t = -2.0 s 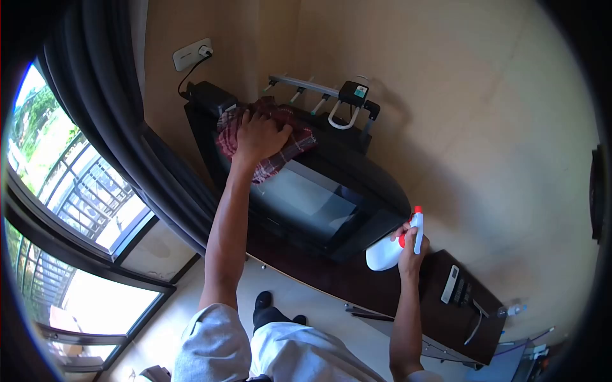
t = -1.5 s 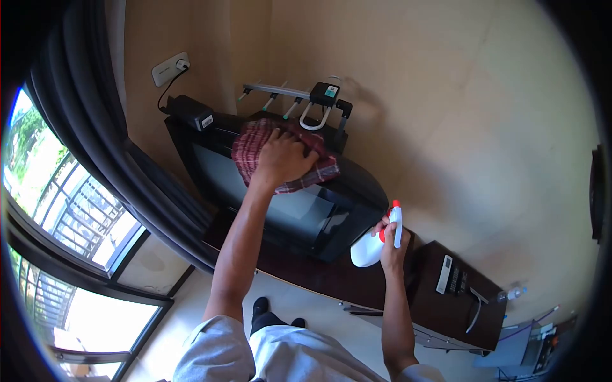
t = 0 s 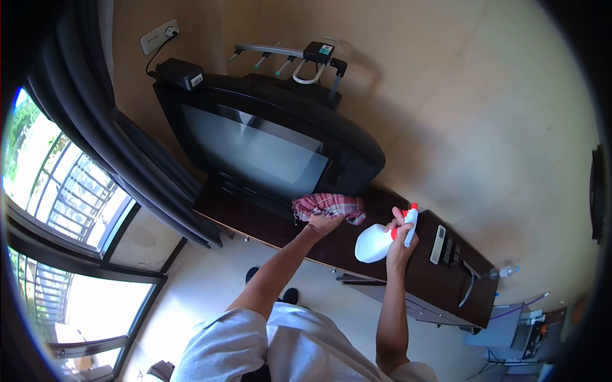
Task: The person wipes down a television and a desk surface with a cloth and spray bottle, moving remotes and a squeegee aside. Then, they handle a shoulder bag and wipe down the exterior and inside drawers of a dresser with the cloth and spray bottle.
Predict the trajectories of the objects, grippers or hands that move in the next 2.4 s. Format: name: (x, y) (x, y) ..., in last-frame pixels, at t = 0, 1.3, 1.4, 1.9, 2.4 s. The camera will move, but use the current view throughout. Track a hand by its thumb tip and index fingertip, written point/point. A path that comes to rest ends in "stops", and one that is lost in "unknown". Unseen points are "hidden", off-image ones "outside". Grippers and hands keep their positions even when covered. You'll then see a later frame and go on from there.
red plaid cloth: (327, 207) (214, 157) (217, 158) (276, 198) (289, 212)
white spray bottle with red nozzle: (382, 239) (349, 225) (345, 220) (338, 221) (361, 269)
left hand: (338, 223)/(338, 219) (209, 143)/(209, 138) (210, 144)/(209, 140) (278, 184)/(278, 176) (274, 199)/(290, 193)
right hand: (413, 222)/(394, 210) (377, 205)/(364, 197) (374, 202)/(362, 195) (365, 206)/(360, 201) (391, 262)/(378, 252)

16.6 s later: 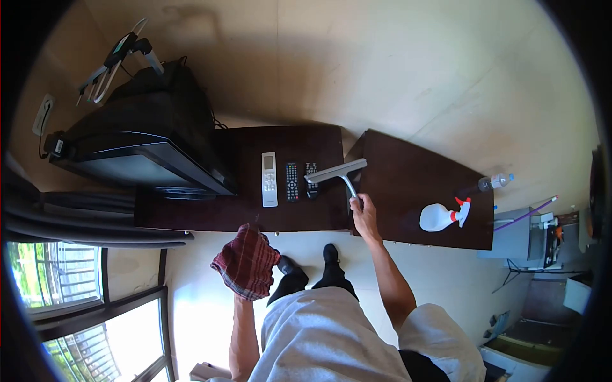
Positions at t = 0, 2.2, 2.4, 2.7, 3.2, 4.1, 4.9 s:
red plaid cloth: hidden hidden hidden hidden (357, 256) (316, 254) (310, 257)
white spray bottle with red nozzle: (443, 217) (443, 217) (443, 216) (446, 211) (411, 251) (411, 243) (418, 279)
gray squeegee: (343, 178) (311, 130) stops
right hand: (351, 197)/(354, 198) (425, 235)/(437, 239) (442, 214)/(461, 211) (451, 197)/(452, 189) (403, 224)/(402, 223) (416, 207)/(412, 216) (421, 251)/(420, 253)

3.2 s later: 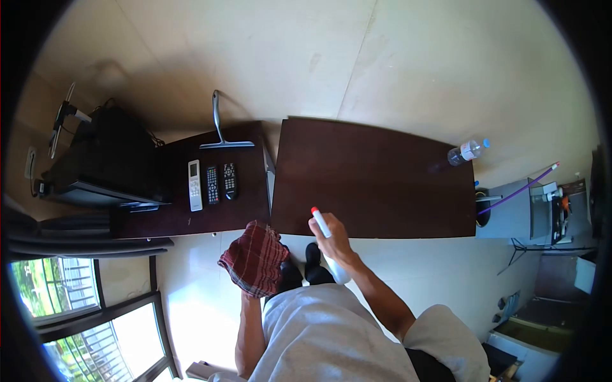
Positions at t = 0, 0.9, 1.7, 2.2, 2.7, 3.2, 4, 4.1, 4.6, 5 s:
red plaid cloth: (254, 259) (227, 255) (233, 257) (241, 255) (257, 251) (294, 213) (304, 143) (316, 145) (383, 156) (407, 178)
white spray bottle with red nozzle: (331, 251) (326, 243) (351, 283) (371, 283) (400, 273) (422, 261) (435, 241) (441, 233) (471, 203) (470, 203)
left hand: (240, 250)/(262, 234) (222, 253)/(235, 239) (231, 263)/(235, 248) (242, 266)/(241, 251) (267, 259)/(260, 245) (319, 198)/(294, 194) (331, 130)/(309, 124) (345, 134)/(323, 127) (413, 153)/(396, 140) (434, 188)/(423, 173)
right hand: (311, 222)/(315, 220) (325, 201)/(326, 210) (352, 250)/(352, 251) (380, 250)/(379, 252) (398, 246)/(397, 246) (420, 238)/(419, 236) (450, 228)/(448, 227) (457, 222)/(455, 220) (485, 199)/(485, 195) (486, 199)/(486, 196)

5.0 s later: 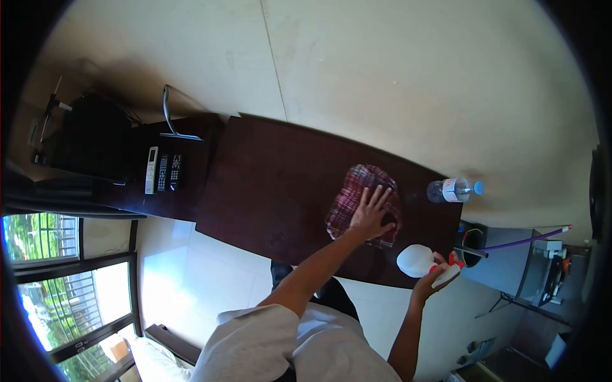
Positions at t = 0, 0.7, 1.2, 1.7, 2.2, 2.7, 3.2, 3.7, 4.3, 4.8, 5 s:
red plaid cloth: (363, 204) (227, 171) (258, 215) (366, 235) (280, 226) (215, 203) (255, 230) (360, 254) (374, 218) (387, 184) (387, 182)
white spray bottle with red nozzle: (424, 264) (424, 263) (431, 261) (446, 258) stops
left hand: (394, 225)/(387, 202) (251, 165)/(236, 152) (293, 214)/(276, 200) (397, 254)/(389, 232) (313, 244)/(304, 218) (234, 204)/(221, 185) (287, 239)/(270, 223) (389, 271)/(380, 248) (401, 227)/(393, 211) (413, 189)/(406, 175) (413, 188)/(405, 175)
right hand: (448, 264)/(455, 256) (405, 267)/(428, 272) (414, 258)/(432, 261) (425, 261)/(443, 261) (396, 284)/(416, 281) (396, 281)/(419, 279) (394, 282)/(418, 279) (394, 284)/(416, 281) (399, 288)/(416, 281) (393, 288)/(415, 282) (393, 287)/(415, 282)

